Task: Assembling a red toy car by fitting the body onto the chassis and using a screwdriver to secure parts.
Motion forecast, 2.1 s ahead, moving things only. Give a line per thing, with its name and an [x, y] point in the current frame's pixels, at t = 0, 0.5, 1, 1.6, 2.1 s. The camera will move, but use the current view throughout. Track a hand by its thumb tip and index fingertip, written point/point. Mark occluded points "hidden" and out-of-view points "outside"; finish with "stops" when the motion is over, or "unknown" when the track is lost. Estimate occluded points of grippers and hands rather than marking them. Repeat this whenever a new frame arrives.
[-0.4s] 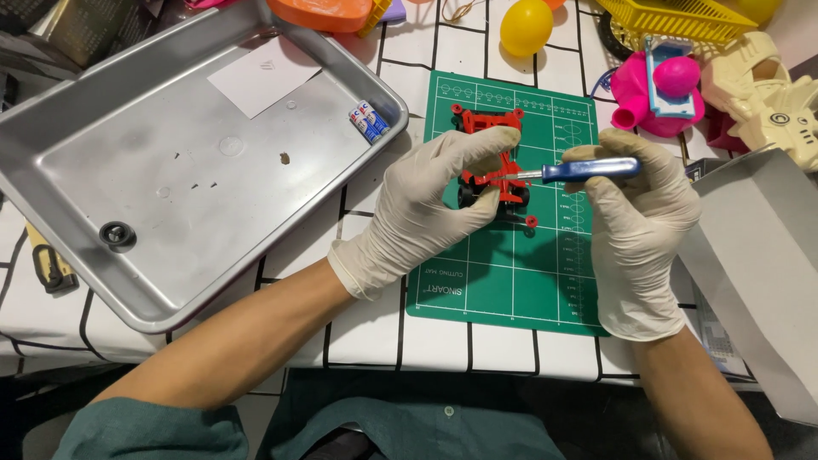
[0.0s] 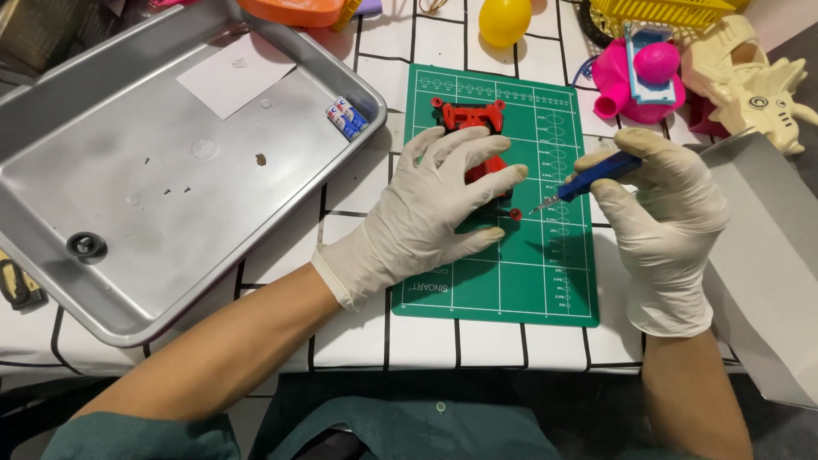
blue-handled screwdriver: [588, 180] [565, 184] [558, 186] stops
left hand: [502, 233]/[520, 169] [500, 228]/[517, 164] [502, 226]/[518, 181] [508, 212]/[499, 202] [510, 209]/[504, 202]
right hand: [593, 183]/[621, 140] [564, 185]/[588, 149] [557, 187]/[578, 154] [577, 181]/[580, 150] [574, 175]/[593, 154]

